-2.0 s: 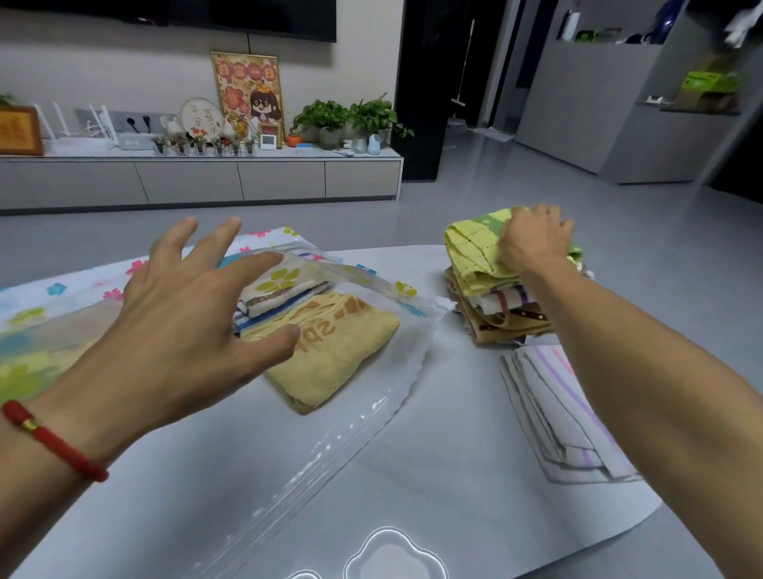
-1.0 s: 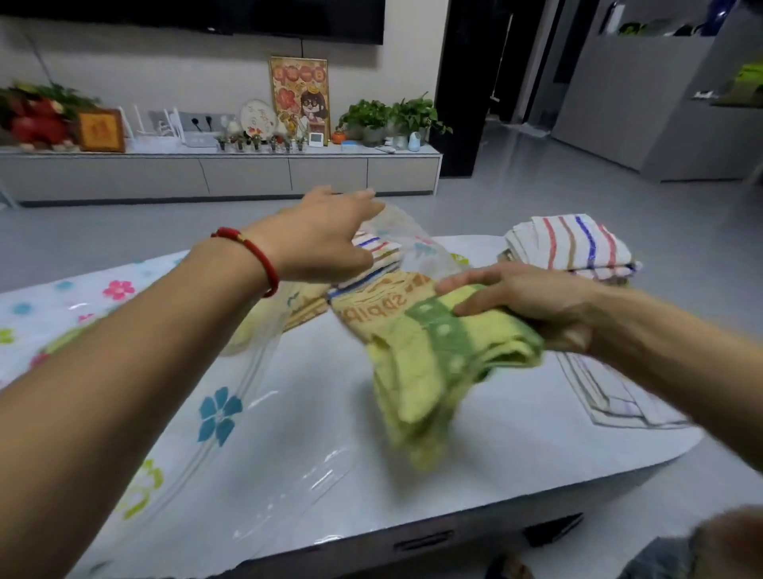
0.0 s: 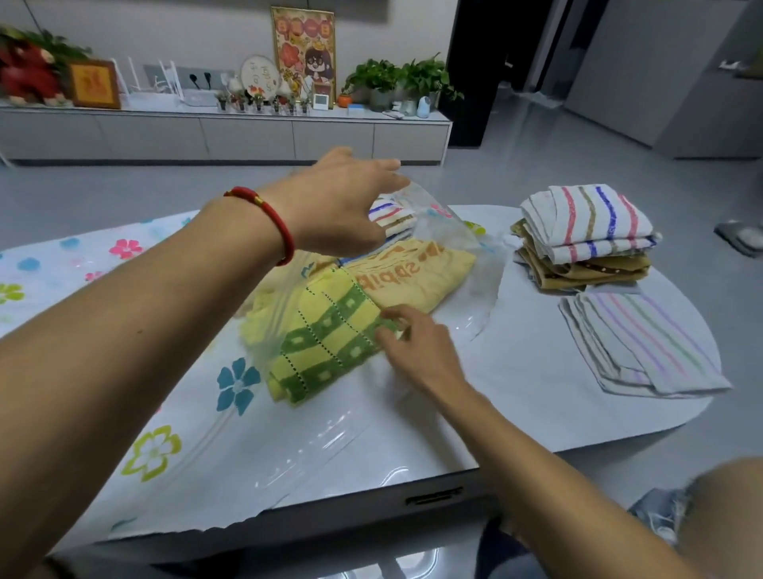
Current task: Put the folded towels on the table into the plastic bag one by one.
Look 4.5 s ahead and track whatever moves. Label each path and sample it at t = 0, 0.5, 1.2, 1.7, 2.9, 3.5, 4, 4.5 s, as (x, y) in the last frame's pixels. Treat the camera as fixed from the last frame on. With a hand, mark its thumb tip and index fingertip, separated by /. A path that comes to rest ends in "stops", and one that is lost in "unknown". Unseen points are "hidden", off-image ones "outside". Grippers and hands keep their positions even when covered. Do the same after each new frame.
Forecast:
clear plastic bag with flower print: (244, 316) (301, 301) (284, 301) (238, 317) (229, 329) (246, 322) (267, 326) (284, 317)
white towel with red, blue and brown stripes: (587, 221) (582, 219) (640, 215) (400, 308) (190, 397) (183, 397) (193, 421) (207, 413)
left hand: (373, 228)/(408, 172) (394, 233)/(421, 181) (394, 244)/(420, 198) (320, 321)/(303, 293) (132, 294)/(181, 302) (146, 299)/(179, 284) (242, 344)/(238, 298) (386, 363)/(373, 332)
right hand: (380, 326)/(381, 312) (607, 211)/(617, 195) (629, 174)/(615, 175) (411, 249)/(398, 229) (116, 491)/(127, 462) (209, 436)/(185, 414) (259, 435)/(242, 406) (620, 310)/(606, 305)

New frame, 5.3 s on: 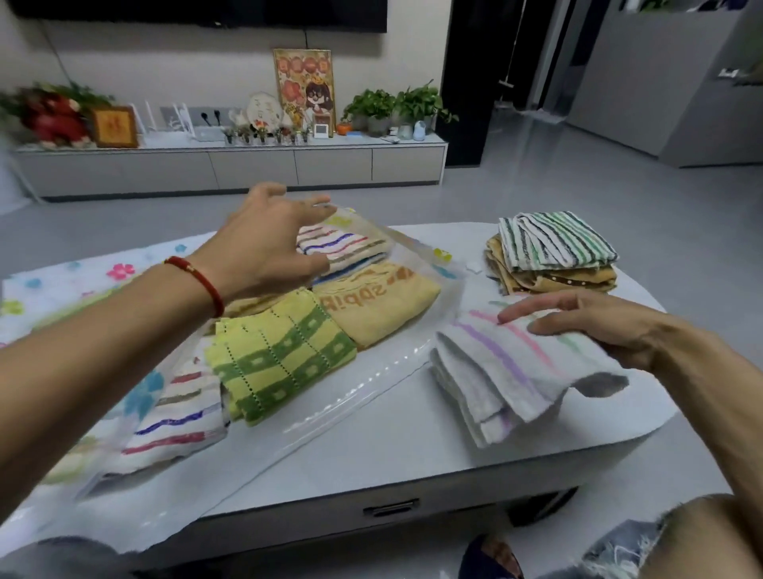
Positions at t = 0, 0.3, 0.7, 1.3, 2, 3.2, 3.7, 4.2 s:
clear plastic bag with flower print: (215, 334) (209, 325) (209, 316) (227, 317) (271, 292) (214, 334) stops
white towel with pastel stripes: (519, 364) (335, 297) (374, 281) (388, 294) stops
white towel with green and dark stripes: (554, 240) (554, 240) (554, 240) (554, 240) (542, 242) (493, 377) (500, 374) (492, 395)
left hand: (325, 257)/(334, 204) (323, 233)/(337, 182) (322, 236)/(333, 182) (336, 256)/(347, 203) (345, 252)/(352, 199) (344, 285)/(358, 234) (344, 292)/(361, 242) (255, 316)/(262, 281)
right hand: (528, 326)/(503, 317) (371, 288)/(353, 265) (399, 294)/(389, 275) (492, 276)/(497, 293) (568, 244)/(596, 231) (500, 353)/(516, 354) (504, 336)/(508, 335) (501, 378)/(479, 349)

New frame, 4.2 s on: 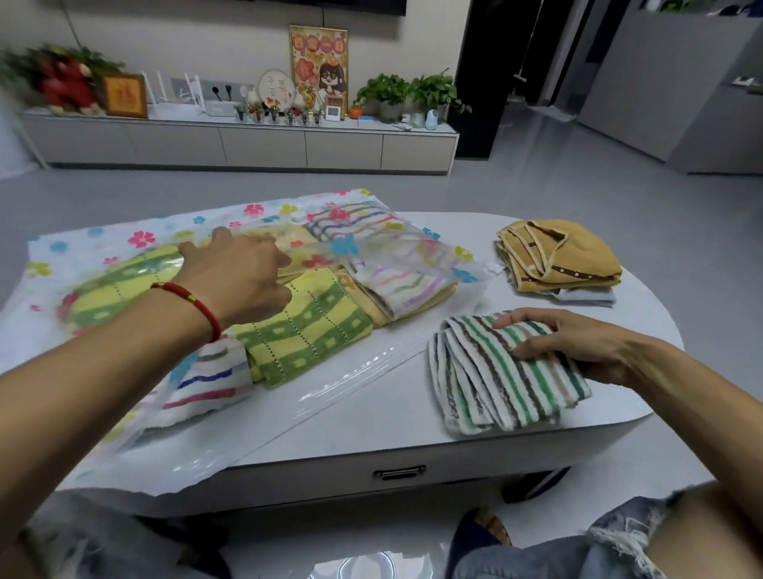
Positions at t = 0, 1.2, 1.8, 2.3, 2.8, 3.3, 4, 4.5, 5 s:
clear plastic bag with flower print: (250, 298) (232, 303) (287, 294) (309, 290) (318, 286) (245, 297) (214, 288) (215, 293) (228, 293)
white towel with green and dark stripes: (503, 372) (297, 310) (303, 317) stops
tan towel with brown trim: (560, 253) (560, 253) (543, 248) (549, 250) (555, 250) (526, 302) (186, 277) (185, 342) (210, 359)
left hand: (286, 285)/(292, 253) (290, 251)/(308, 199) (366, 254)/(378, 209) (366, 248)/(376, 202) (369, 249)/(374, 207) (261, 294)/(261, 286) (94, 249)/(148, 217) (121, 273)/(166, 240) (264, 302)/(281, 266)
right hand: (512, 357)/(493, 330) (329, 334)/(332, 308) (538, 257)/(571, 245) (546, 251)/(554, 269) (560, 257)/(577, 219) (537, 277)/(507, 250) (133, 304)/(193, 258) (146, 385)/(157, 331) (287, 374)/(258, 358)

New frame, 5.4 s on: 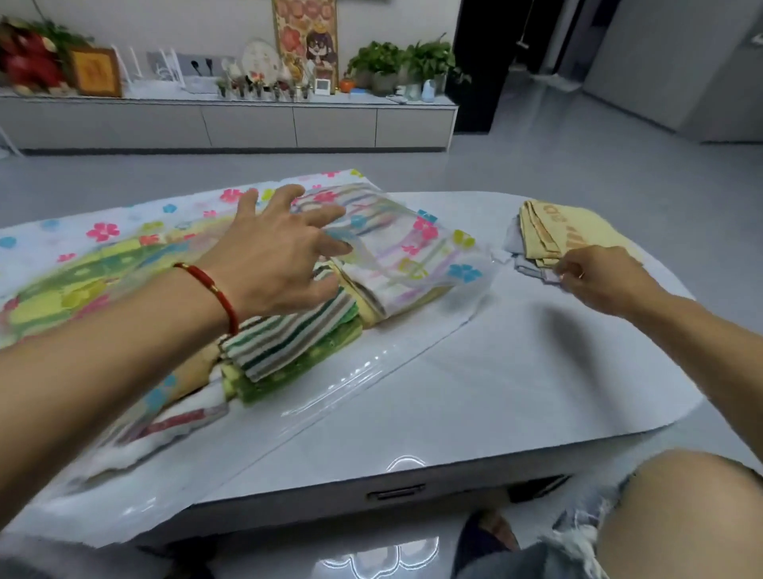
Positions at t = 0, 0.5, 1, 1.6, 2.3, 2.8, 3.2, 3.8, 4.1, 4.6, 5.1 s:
clear plastic bag with flower print: (232, 304) (302, 284) (286, 283) (197, 301) (223, 302) (251, 286) (234, 291) (194, 308) (159, 308) (123, 302) (150, 305)
yellow towel with orange lettering: (572, 233) (561, 235) (576, 250) (351, 295) (351, 273) stops
light gray towel: (531, 263) (531, 263) (531, 263) (531, 263) (531, 263) (569, 247) (550, 317) (549, 364) (382, 452) (189, 316) (224, 291)
left hand: (337, 282)/(349, 254) (348, 238)/(357, 209) (341, 235)/(349, 202) (322, 186)/(339, 128) (326, 233)/(351, 170) (354, 234)/(363, 177) (346, 242)/(361, 188) (221, 301)/(232, 258) (159, 216)/(181, 212) (140, 179)/(156, 236) (242, 307)/(267, 248)
right hand: (569, 278)/(559, 278) (573, 235)/(602, 228) (580, 241)/(569, 214) (372, 254)/(349, 228) (457, 272)/(447, 292) (562, 266)/(564, 260) (534, 353)/(549, 356) (569, 348)/(550, 314) (416, 382)/(369, 340) (186, 311)/(215, 279) (387, 315)/(385, 295)

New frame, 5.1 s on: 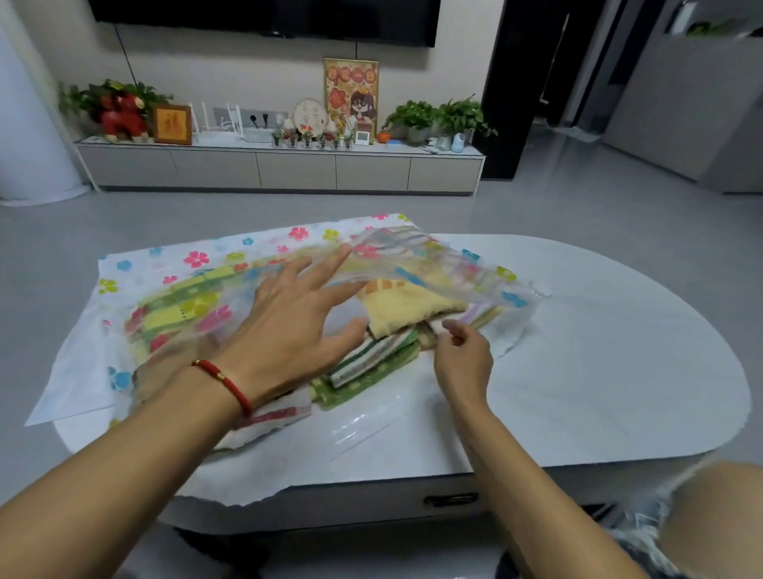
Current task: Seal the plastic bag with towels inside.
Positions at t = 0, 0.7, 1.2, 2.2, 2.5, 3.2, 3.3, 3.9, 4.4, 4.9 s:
clear plastic bag with flower print: (292, 316) (338, 324) (345, 317) (392, 311) (393, 312) (381, 319) (380, 315) (381, 321) (369, 319) (368, 316)
left hand: (364, 321)/(370, 278) (347, 418)/(367, 369) (446, 421)/(425, 422) (568, 390)/(573, 387) (562, 391)/(560, 388) (510, 388)/(502, 388) (491, 390)/(481, 388) (470, 391)/(458, 391) (385, 398)/(378, 394) (374, 397)/(363, 395)
right hand: (446, 338)/(443, 322) (471, 409)/(480, 380) (608, 387)/(608, 399) (588, 371)/(601, 379) (580, 370)/(594, 385) (581, 373)/(598, 395) (584, 375)/(599, 398) (492, 384)/(489, 384) (500, 396)/(500, 392) (419, 398)/(409, 387)

